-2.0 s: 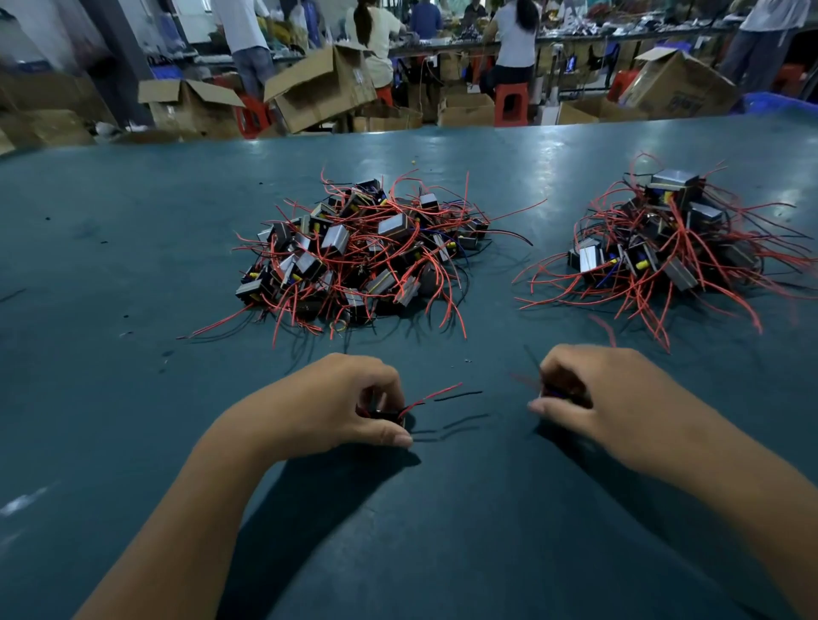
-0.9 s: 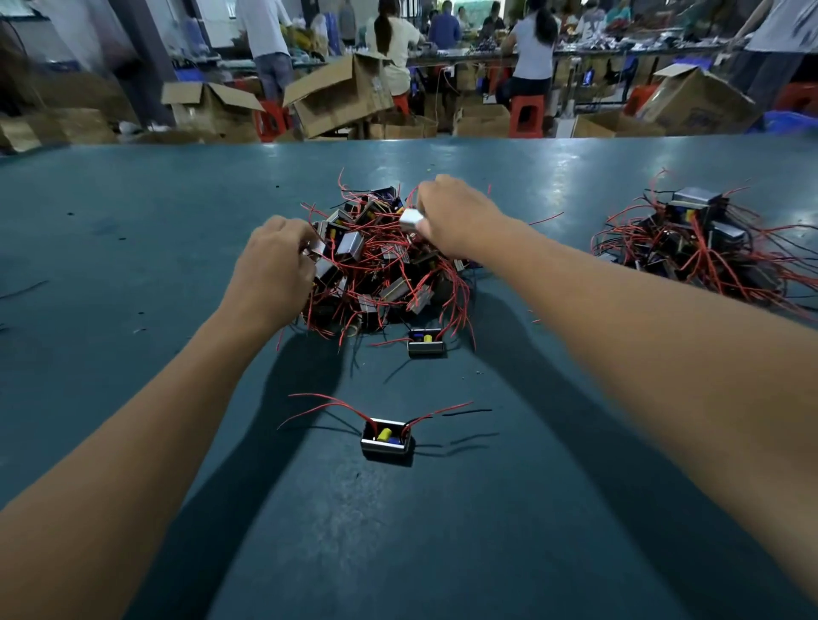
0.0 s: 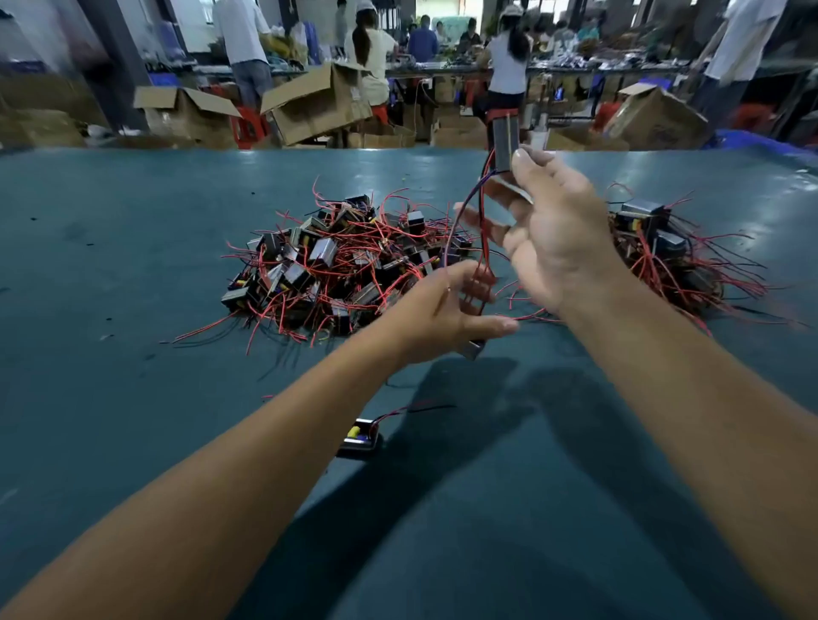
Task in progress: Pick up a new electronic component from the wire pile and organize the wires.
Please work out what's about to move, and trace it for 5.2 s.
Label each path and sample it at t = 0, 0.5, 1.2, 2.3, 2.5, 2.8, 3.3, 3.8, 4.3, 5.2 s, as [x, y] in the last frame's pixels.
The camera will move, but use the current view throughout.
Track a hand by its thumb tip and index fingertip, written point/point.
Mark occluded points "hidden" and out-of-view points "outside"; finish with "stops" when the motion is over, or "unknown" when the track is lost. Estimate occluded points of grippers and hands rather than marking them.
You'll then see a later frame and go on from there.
metal-cased module with red and black leads: hidden hidden hidden hidden hidden hidden [305, 172] [432, 335] [473, 371] [465, 426]
metal-cased module with blue lead: [506, 141] [564, 191] hidden [495, 338] [494, 310] [416, 243] [478, 331] stops
small metal-cased module: [472, 346] hidden hidden [374, 314] [443, 284] [442, 261] [452, 283] [461, 302] stops
left hand: [513, 323]/[495, 293] [438, 287]/[434, 320] [343, 226]/[353, 262] [344, 317]/[361, 301] [295, 264]/[310, 253] [322, 290]/[305, 259] [299, 150]/[308, 154] [460, 352]/[431, 306] [469, 358]/[459, 336] [420, 374]/[414, 344]
right hand: [512, 159]/[503, 158] [579, 190]/[559, 180] [452, 295]/[451, 275] [459, 257]/[457, 267] [464, 227]/[464, 236] [431, 184]/[427, 189] [432, 197]/[430, 212] [465, 345]/[447, 329] [484, 353]/[487, 362] [433, 433]/[441, 435]

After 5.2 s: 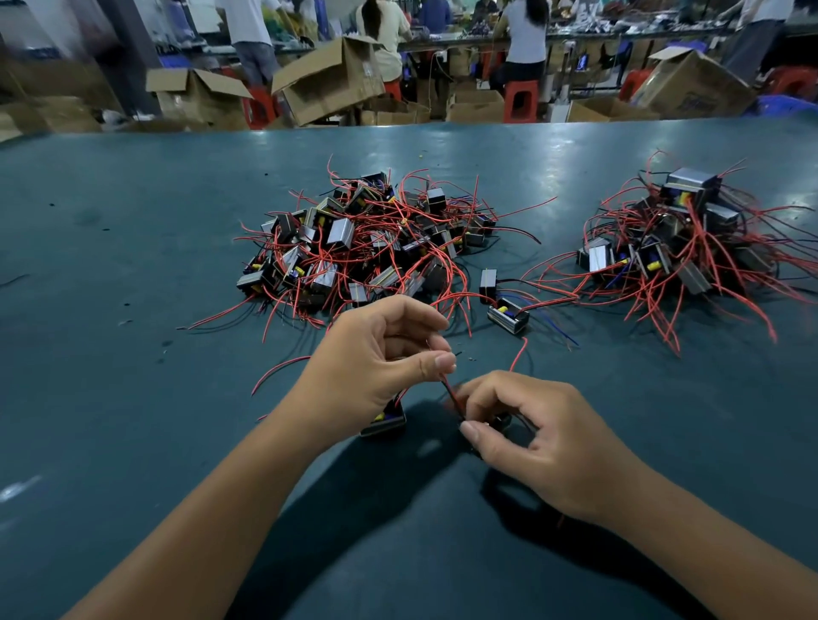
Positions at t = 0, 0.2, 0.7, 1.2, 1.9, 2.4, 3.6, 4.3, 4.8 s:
metal-cased module with red and black leads: [383, 419] [383, 419] [383, 419] [383, 419] [383, 419] [383, 419] [382, 421] [394, 432] [395, 436]
metal-cased module with red and black leads: [501, 419] [498, 430] [508, 409] [509, 406] [519, 406] [531, 398] [536, 390] [525, 399] [525, 394]
left hand: [450, 363]/[443, 330] [399, 311]/[400, 303] [419, 385]/[426, 365] [439, 356]/[443, 357] [462, 361]/[454, 371] [416, 327]/[422, 319] [402, 380]/[399, 376] [416, 383]/[406, 383] [429, 404]/[434, 399]
right hand: [466, 426]/[474, 429] [461, 434]/[466, 439] [495, 383]/[496, 389] [498, 380]/[505, 388] [514, 368]/[514, 373] [480, 405]/[488, 407] [493, 377]/[498, 383] [487, 400]/[498, 407] [482, 386]/[491, 398]

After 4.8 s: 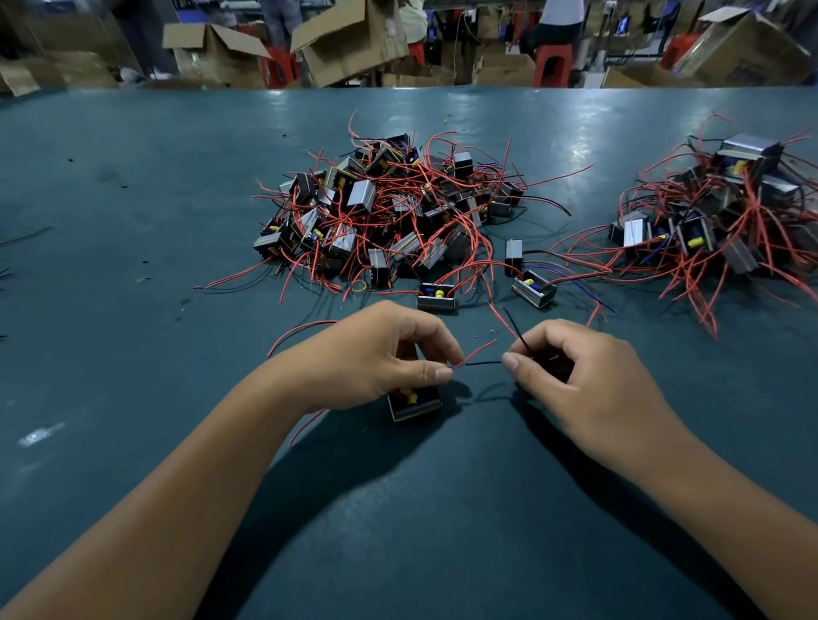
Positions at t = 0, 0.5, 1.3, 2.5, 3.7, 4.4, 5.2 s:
metal-cased module with red and black leads: [414, 401] [416, 411] [436, 410] hidden [450, 394] [470, 402] [473, 405]
metal-cased module with red and black leads: [552, 367] [552, 363] [544, 361] [562, 360] [527, 382] [525, 394] [525, 394]
left hand: [449, 373]/[455, 368] [459, 390]/[429, 367] [470, 353]/[438, 358] [488, 357]/[467, 371] [478, 322]/[480, 329] [496, 327]/[497, 342] [503, 333]/[501, 348]
right hand: [506, 357]/[515, 369] [498, 349]/[509, 361] [494, 347]/[510, 367] [511, 339]/[501, 347] [520, 322]/[499, 312] [510, 321]/[505, 324] [508, 323]/[509, 326]

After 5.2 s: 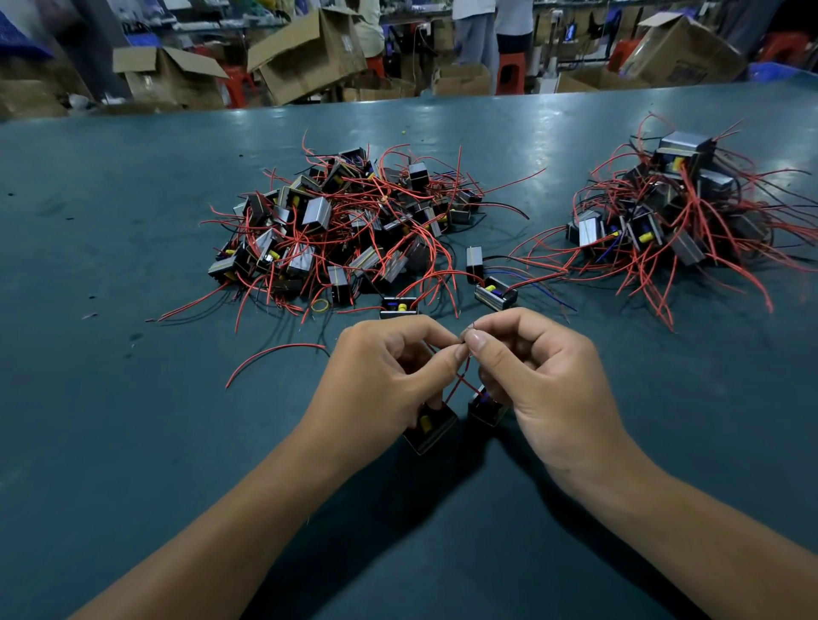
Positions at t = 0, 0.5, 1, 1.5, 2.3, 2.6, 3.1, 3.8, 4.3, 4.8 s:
metal-cased module with red and black leads: [488, 407] [490, 406] [493, 414] [498, 412] [513, 389] [517, 386] hidden hidden [522, 426] [520, 424]
left hand: [462, 346]/[462, 362] [455, 338]/[458, 331] [460, 320]/[453, 340] [446, 349]/[455, 333] [447, 351]/[439, 356] [446, 352]/[445, 381] [449, 355]/[455, 338] [468, 345]/[454, 363] [464, 390]/[463, 377] [444, 373]/[446, 373]
right hand: [466, 335]/[467, 338] [464, 335]/[467, 338] [461, 348]/[457, 356] [459, 353]/[462, 355] [454, 366]/[454, 376] [454, 366]/[454, 371] [460, 364]/[460, 371] [469, 359]/[471, 368] [491, 344]/[482, 356] [485, 360]/[493, 358]

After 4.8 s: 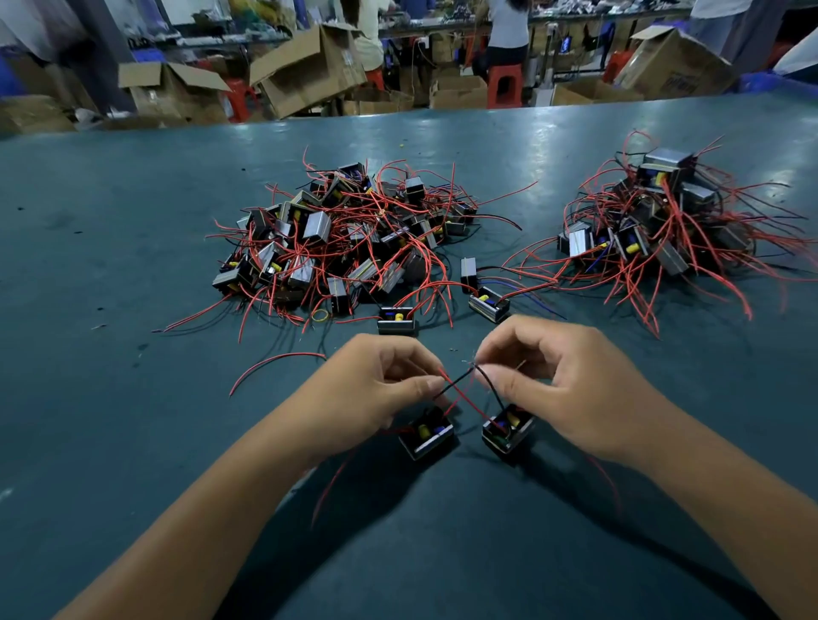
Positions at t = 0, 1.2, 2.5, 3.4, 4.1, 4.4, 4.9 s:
metal-cased module with red and black leads: [427, 435] [403, 437] [413, 435] stops
left hand: [437, 382]/[439, 382] [445, 365]/[457, 378] [459, 373]/[451, 374] [433, 360]/[435, 362] [443, 380]/[438, 383] [455, 374]/[437, 397] [429, 386]/[449, 375]
right hand: [474, 370]/[482, 368] [472, 362]/[462, 364] [458, 363]/[461, 371] [454, 371]/[457, 378] [446, 380]/[451, 386] [449, 382]/[451, 384] [457, 371]/[460, 381]

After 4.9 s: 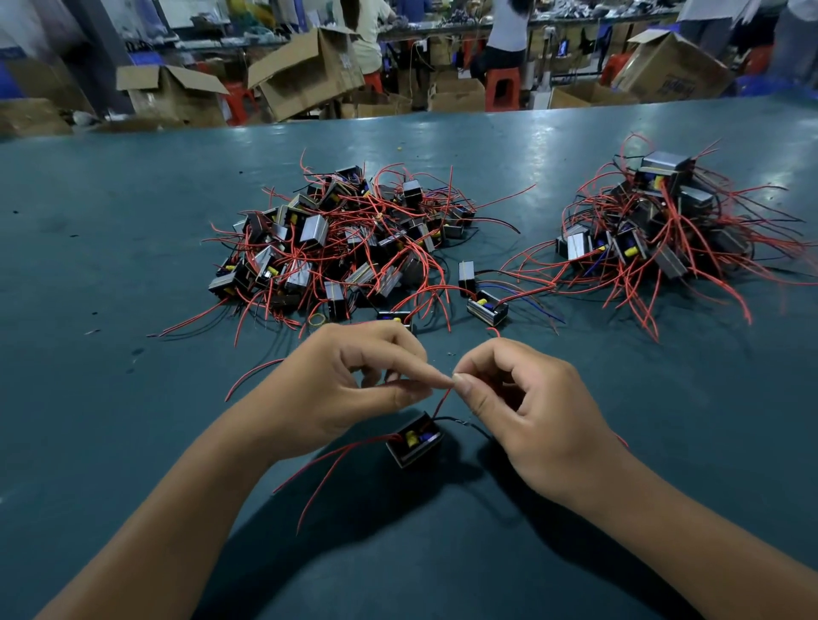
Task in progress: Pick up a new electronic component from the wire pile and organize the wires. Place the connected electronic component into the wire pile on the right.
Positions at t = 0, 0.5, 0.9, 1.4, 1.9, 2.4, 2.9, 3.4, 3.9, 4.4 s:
metal-cased module with red and black leads: [414, 441] [416, 442] [414, 442] [414, 440] [409, 441] [415, 428] [367, 393] [434, 368] [484, 373] [647, 149]
metal-cased module with red and black leads: hidden hidden hidden hidden [513, 436] [511, 424] [530, 377] [470, 377] [499, 378] [655, 152]
left hand: [427, 393]/[446, 382] [445, 379]/[443, 372] [448, 375]/[439, 392] [450, 384]/[440, 391] [458, 411]/[455, 392] [438, 448]/[409, 402] [380, 404]/[365, 389] [460, 376]/[433, 377] [473, 391]/[465, 379] [439, 365]/[434, 377]
right hand: [455, 377]/[457, 388] [450, 388]/[453, 399] [455, 386]/[457, 390] [461, 371]/[467, 380] [480, 386]/[486, 383] [514, 446]/[477, 360] [508, 390]/[519, 368] [467, 371]/[455, 347] [463, 397]/[478, 385] [626, 167]/[670, 162]

